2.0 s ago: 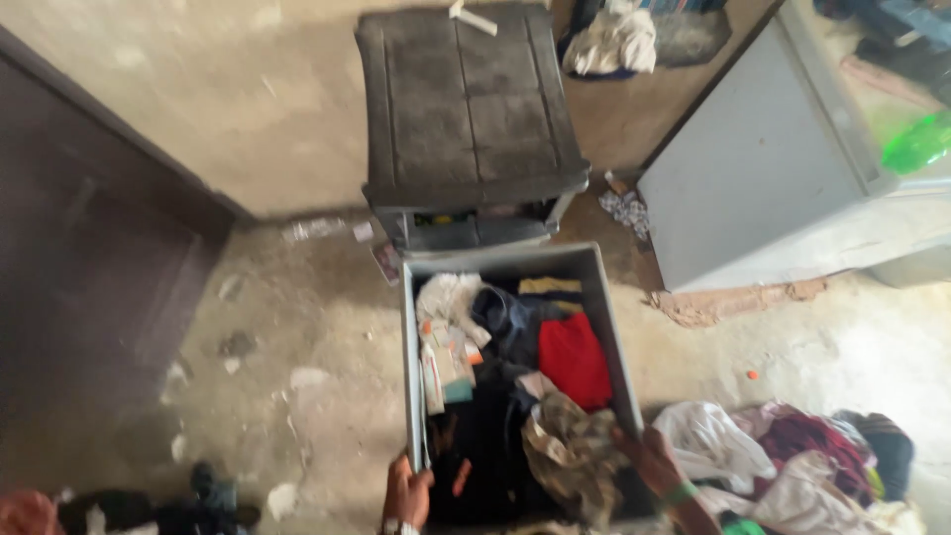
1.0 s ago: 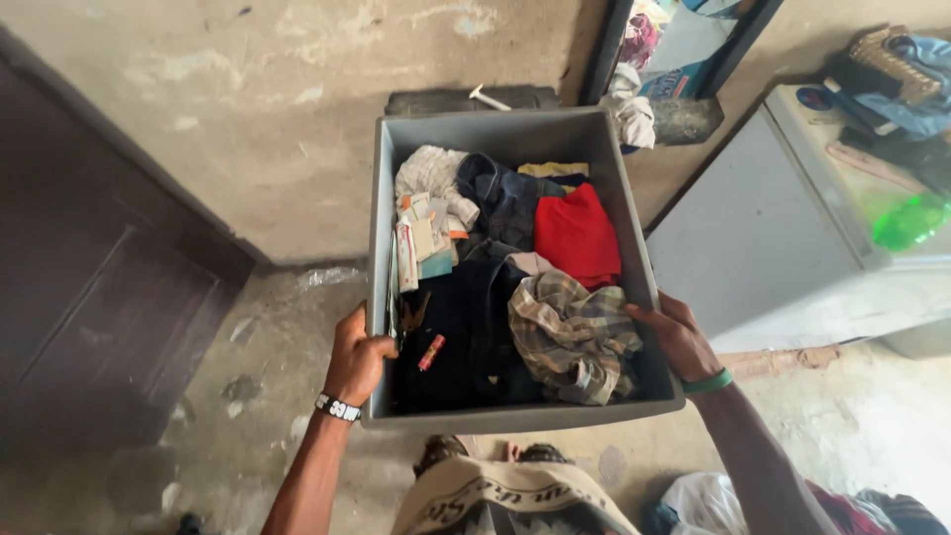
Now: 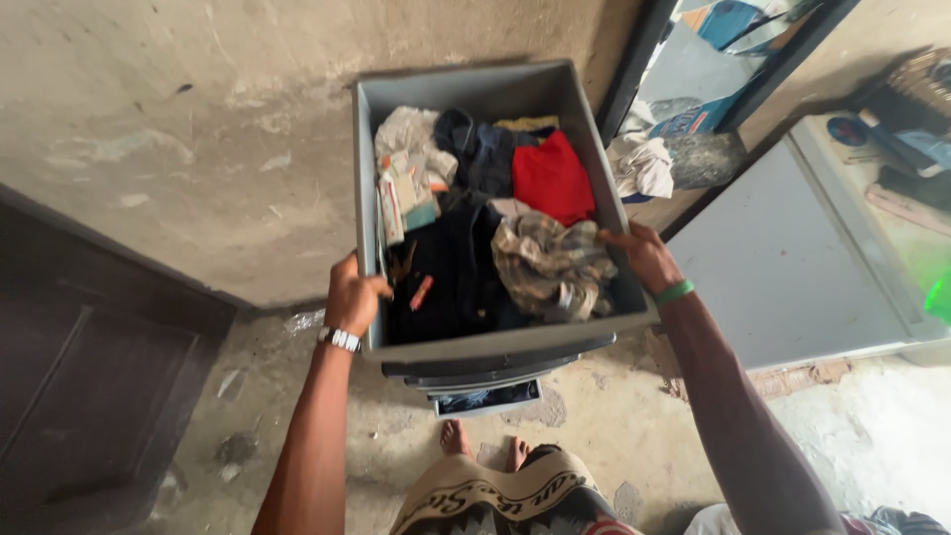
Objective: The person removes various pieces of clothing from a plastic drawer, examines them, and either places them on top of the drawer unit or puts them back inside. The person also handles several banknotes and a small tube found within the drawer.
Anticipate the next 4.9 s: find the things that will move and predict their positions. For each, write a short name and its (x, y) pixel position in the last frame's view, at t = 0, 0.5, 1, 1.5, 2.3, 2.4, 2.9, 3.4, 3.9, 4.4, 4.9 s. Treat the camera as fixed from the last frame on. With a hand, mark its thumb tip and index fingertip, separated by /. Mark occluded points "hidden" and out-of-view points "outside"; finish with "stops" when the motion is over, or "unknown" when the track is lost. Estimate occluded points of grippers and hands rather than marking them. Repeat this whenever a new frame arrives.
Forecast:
grey plastic drawer with red and plaid clothes: (487, 211) (482, 238) stops
grey plastic drawer with jeans: (490, 380) (490, 380) (485, 386) (491, 398) (495, 453) (495, 454) (497, 441) (497, 441) (497, 441) (502, 454) (523, 463)
black garment: hidden hidden hidden hidden (518, 389) (518, 389) (518, 389) (528, 401) (518, 400) (556, 368) (556, 368)
blue and grey garment: hidden hidden hidden hidden (443, 398) (443, 398) (459, 396) (477, 394) (475, 418) stops
left hand: (383, 284)/(387, 261) (373, 380)/(369, 378) (414, 385)/(412, 382) (422, 424)/(418, 420) (431, 502)/(426, 504) (436, 486)/(424, 489) (472, 418)/(450, 375) (464, 403)/(459, 398) (454, 433)/(450, 413) (438, 509)/(432, 511) (458, 522)/(449, 522)
right hand: (622, 246)/(601, 233) (635, 324)/(619, 327) (562, 365)/(559, 362) (566, 401)/(569, 406) (576, 485)/(586, 481) (575, 460)/(588, 444) (524, 406)/(518, 363) (531, 428)/(514, 397) (536, 430)/(532, 401) (574, 472)/(579, 460) (594, 490)/(592, 488)

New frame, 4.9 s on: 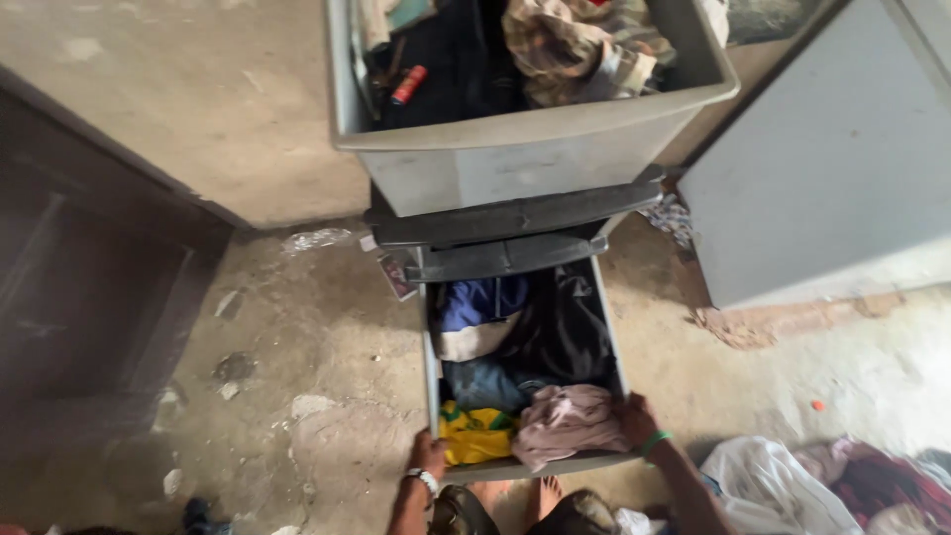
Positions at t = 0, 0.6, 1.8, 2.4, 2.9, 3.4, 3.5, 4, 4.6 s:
grey plastic drawer with jeans: (526, 372) (543, 443) (533, 414) (542, 371) (532, 339) (526, 309) (524, 298) (524, 290) (524, 290)
yellow shirt with green trim: (475, 434) (475, 434) (475, 434) (475, 434) (475, 434) (475, 434) (475, 434) (444, 350) (484, 259)
left hand: (449, 434)/(439, 434) (470, 518)/(460, 504) (412, 531)/(408, 488) (432, 482)/(429, 462) (417, 403)/(418, 390) (421, 341)/(414, 319) (420, 343)/(409, 317) (404, 333)/(362, 295) (423, 126)/(423, 136)
right hand: (608, 403)/(606, 401) (656, 484)/(646, 474) (691, 485)/(692, 463) (684, 402)/(677, 393) (649, 337)/(647, 334) (648, 284)/(660, 263) (627, 297)/(636, 261) (449, 330)/(449, 326) outside

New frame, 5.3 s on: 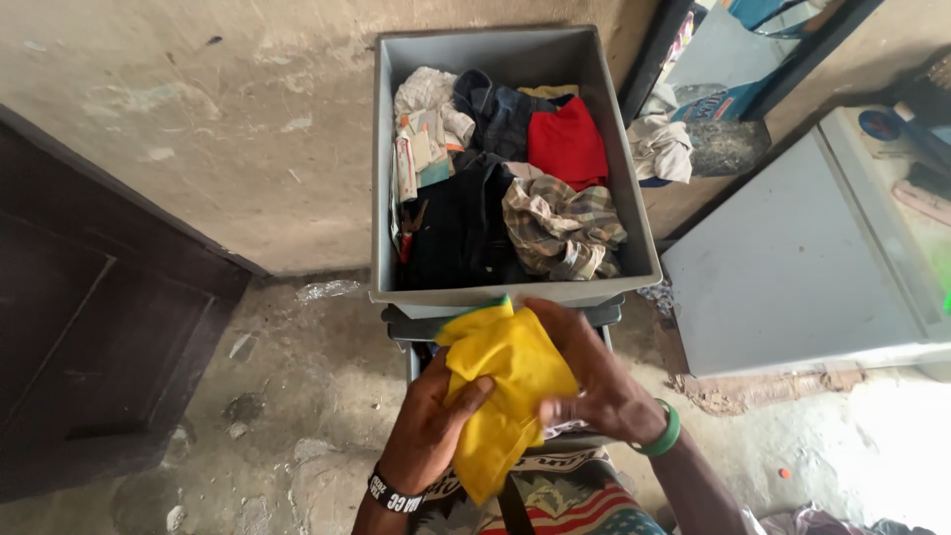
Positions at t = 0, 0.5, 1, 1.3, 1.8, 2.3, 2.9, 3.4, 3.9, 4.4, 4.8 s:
grey plastic drawer with jeans: (513, 398) (513, 398) (513, 398) (513, 398) (513, 396) (509, 365) (506, 343) (504, 351) (510, 394) (507, 406) (523, 418)
yellow shirt with green trim: (502, 386) (468, 229) (477, 170) (446, 169) stops
pale pink garment: (565, 428) (565, 428) (565, 428) (565, 428) (565, 428) (565, 428) (565, 428) (565, 428) (565, 428) (565, 428) (534, 441)
left hand: (481, 386)/(491, 368) (447, 198)/(410, 159) (454, 186)/(439, 148) (466, 203)/(464, 164) (416, 441)/(411, 436) (414, 378)/(406, 371) (411, 353)/(410, 344) (416, 351)/(408, 349) (418, 431)/(409, 433) (418, 478)/(409, 476) (471, 431)/(436, 400)
right hand: (538, 399)/(528, 321) (513, 206)/(517, 157) (495, 175)/(498, 144) (472, 201)/(470, 159) (626, 434)/(628, 433) (606, 362)/(595, 369) (605, 326)/(592, 334) (594, 333)/(601, 333) (617, 413)/(618, 414) (625, 453)/(632, 446) (563, 471)/(550, 401)

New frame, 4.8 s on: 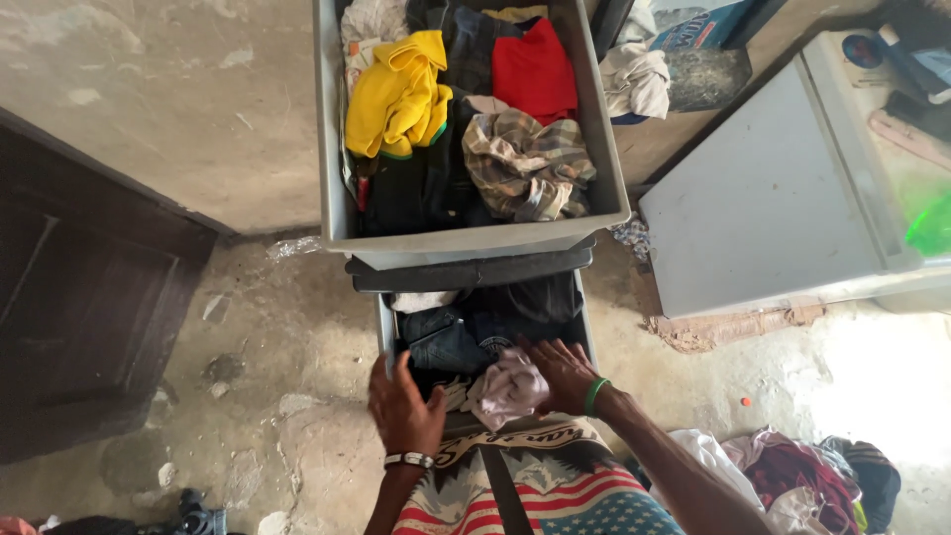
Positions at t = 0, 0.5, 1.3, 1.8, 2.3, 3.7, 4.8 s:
pale pink garment: (510, 386) (546, 375) (510, 148) (511, 164) (497, 152) stops
beige garment: (452, 374) (452, 374) (452, 374) (488, 401) (492, 400) (511, 23) (528, 53)
black and white striped garment: hidden hidden hidden hidden hidden (482, 395) (479, 375)
left hand: (445, 381)/(408, 352) (499, 403)/(495, 333) (514, 156)/(503, 100) (517, 151)/(499, 96) (552, 199)/(523, 126) (509, 83)/(502, 32) (452, 344)/(449, 327)
right hand: (538, 414)/(525, 348) (574, 370)/(562, 335) (521, 149)/(536, 129) (539, 400)/(529, 382) (544, 407)/(532, 391) (527, 90)/(533, 38) (504, 371)/(485, 356)

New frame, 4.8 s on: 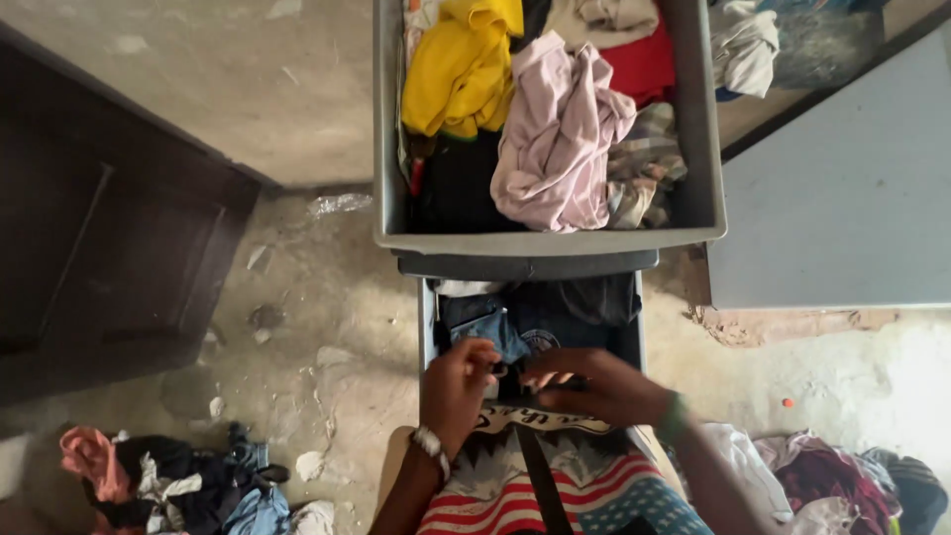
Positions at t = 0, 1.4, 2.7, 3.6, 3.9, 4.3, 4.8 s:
black and white striped garment: (513, 382) (524, 265) (449, 21) stops
black garment: (587, 303) (587, 303) (587, 303) (587, 303) (587, 303) (562, 344) (582, 384)
left hand: (492, 356)/(490, 337) (465, 264)/(484, 238) (571, 51)/outside (493, 388)/(479, 352) (496, 377)/(486, 347) (526, 354)/(512, 343) (559, 393)/(533, 343)
right hand: (547, 395)/(527, 375) (570, 280)/(591, 217) (579, 77)/(565, 2) (570, 369)/(566, 367) (585, 356)/(594, 360) (587, 357)/(592, 343) (664, 440)/(647, 414)

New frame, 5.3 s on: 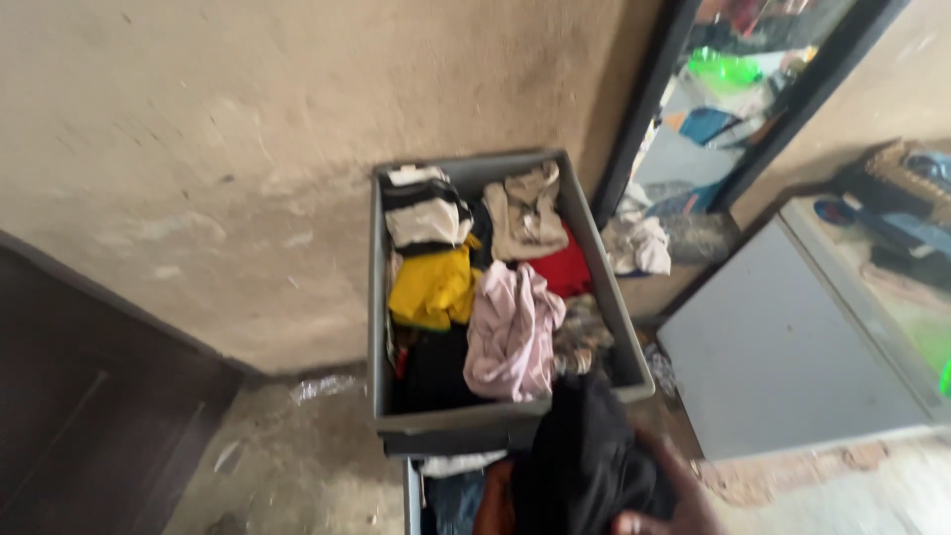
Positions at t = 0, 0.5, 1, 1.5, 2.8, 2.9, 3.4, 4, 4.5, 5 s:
black garment: (591, 461) (535, 223) (533, 225) (536, 216) (533, 240) stops
blue and grey garment: (461, 465) (461, 465) (461, 465) (461, 465) (498, 504) (504, 515) outside (451, 338) (422, 346) (447, 359)
left hand: (550, 464)/(522, 421) (514, 236)/(469, 223) (512, 237)/(489, 200) (512, 226)/(468, 179) outside/(453, 518) outside/(454, 519) outside (401, 344)/(351, 316) (440, 313)/(423, 274) (314, 513)/(309, 480)
right hand: (615, 517)/(623, 421) (548, 215)/(560, 169) (506, 200)/(509, 156) (512, 201)/(518, 164) (524, 520)/(527, 495) outside/(538, 521) outside (485, 414)/(503, 352) (453, 334)/(450, 283) (718, 482)/(716, 467)

